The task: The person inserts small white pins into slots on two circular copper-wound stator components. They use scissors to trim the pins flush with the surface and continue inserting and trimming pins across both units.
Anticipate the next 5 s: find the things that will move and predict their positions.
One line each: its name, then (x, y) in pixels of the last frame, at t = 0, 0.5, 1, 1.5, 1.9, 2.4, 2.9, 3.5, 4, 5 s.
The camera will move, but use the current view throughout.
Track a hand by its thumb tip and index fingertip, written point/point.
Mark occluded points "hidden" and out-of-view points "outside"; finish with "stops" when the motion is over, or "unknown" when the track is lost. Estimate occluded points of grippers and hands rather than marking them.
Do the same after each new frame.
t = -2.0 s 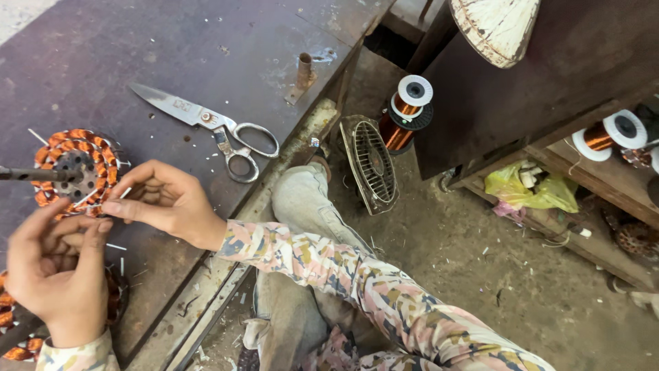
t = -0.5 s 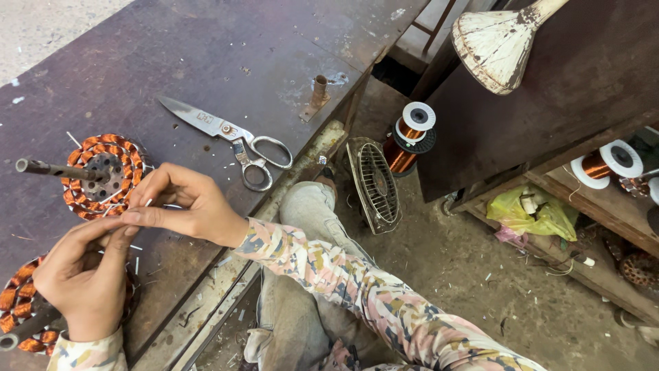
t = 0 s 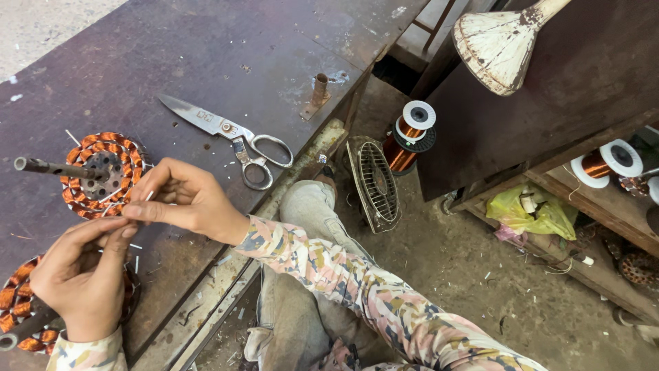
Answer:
left hand: (124, 226)/(115, 222) (128, 225)/(117, 220) (127, 226)/(117, 218) (127, 223)/(119, 219) (126, 223)/(118, 218) (126, 224)/(117, 213) (131, 224)/(124, 220) (127, 225)/(95, 215) (145, 229)/(110, 201) (126, 224)/(119, 209)
right hand: (142, 210)/(154, 203) (139, 218)/(151, 210) (142, 205)/(150, 199) (141, 206)/(148, 201) (144, 202)/(152, 196) (143, 204)/(148, 198) (139, 204)/(147, 200) (136, 217)/(141, 207) (145, 207)/(130, 193) (137, 217)/(132, 205)

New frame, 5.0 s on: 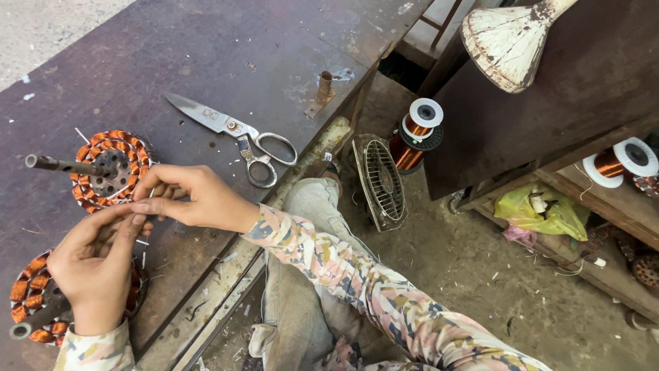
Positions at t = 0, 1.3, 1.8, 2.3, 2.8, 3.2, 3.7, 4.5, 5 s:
small white pin (thin sleeve): (151, 193) (152, 202) (155, 197) (162, 201) (166, 194) (172, 190) (173, 194) (169, 189) (165, 193)
left hand: (134, 218)/(127, 204) (126, 218)/(119, 211) (128, 218)/(122, 212) (134, 213)/(131, 214) (145, 216)/(138, 209) (135, 221)/(129, 212) (152, 218)/(141, 205) (138, 220)/(128, 218) (136, 226)/(125, 226)
right hand: (144, 211)/(140, 199) (148, 214)/(143, 208) (148, 211)/(142, 208) (149, 213)/(147, 210) (153, 216)/(162, 201) (162, 210)/(166, 198) (159, 217)/(170, 201) (159, 201)/(153, 195) (164, 204)/(158, 196)

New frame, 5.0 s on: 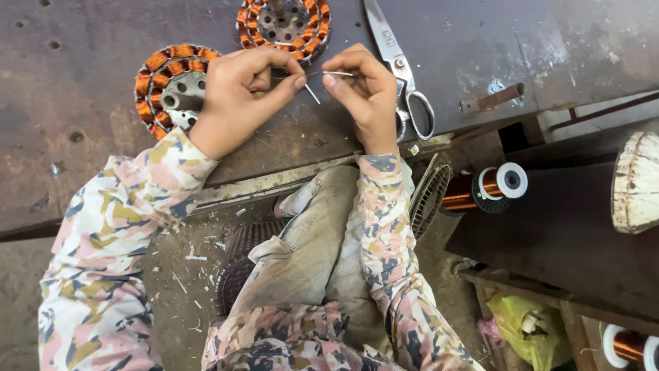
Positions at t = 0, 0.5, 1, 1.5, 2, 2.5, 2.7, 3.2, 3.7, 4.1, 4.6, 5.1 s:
small white pin (thin sleeve): (338, 73) (337, 76) (335, 77) (337, 77) (336, 79) (337, 79) (336, 80) (331, 83) (330, 77) (326, 86) (324, 78) (327, 79)
left hand: (300, 80)/(293, 72) (304, 85)/(298, 73) (304, 86)/(298, 74) (306, 85)/(300, 73) (307, 87)/(301, 75) (306, 87)/(300, 75) (307, 88)/(301, 76) (308, 92)/(302, 79) (301, 60)/(306, 48) (307, 79)/(313, 57) (292, 75)/(294, 35) (284, 76)/(275, 33)
right hand: (327, 81)/(330, 69) (326, 83)/(330, 71) (327, 82)/(330, 72) (327, 83)/(329, 73) (326, 85)/(329, 75) (328, 86)/(329, 75) (328, 87)/(329, 77) (321, 89)/(323, 80) (318, 82)/(321, 72) (309, 91)/(313, 79) (309, 84)/(311, 73) (309, 83)/(310, 72)

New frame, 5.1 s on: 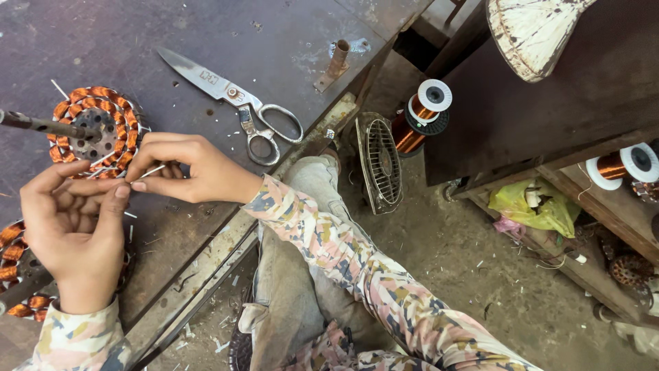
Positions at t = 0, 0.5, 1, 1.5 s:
left hand: (119, 193)/(76, 170) (114, 188)/(44, 153) (113, 186)/(54, 155) (118, 188)/(66, 156)
right hand: (138, 187)/(131, 179) (141, 183)/(115, 163) (138, 174)/(119, 159) (134, 183)/(122, 169)

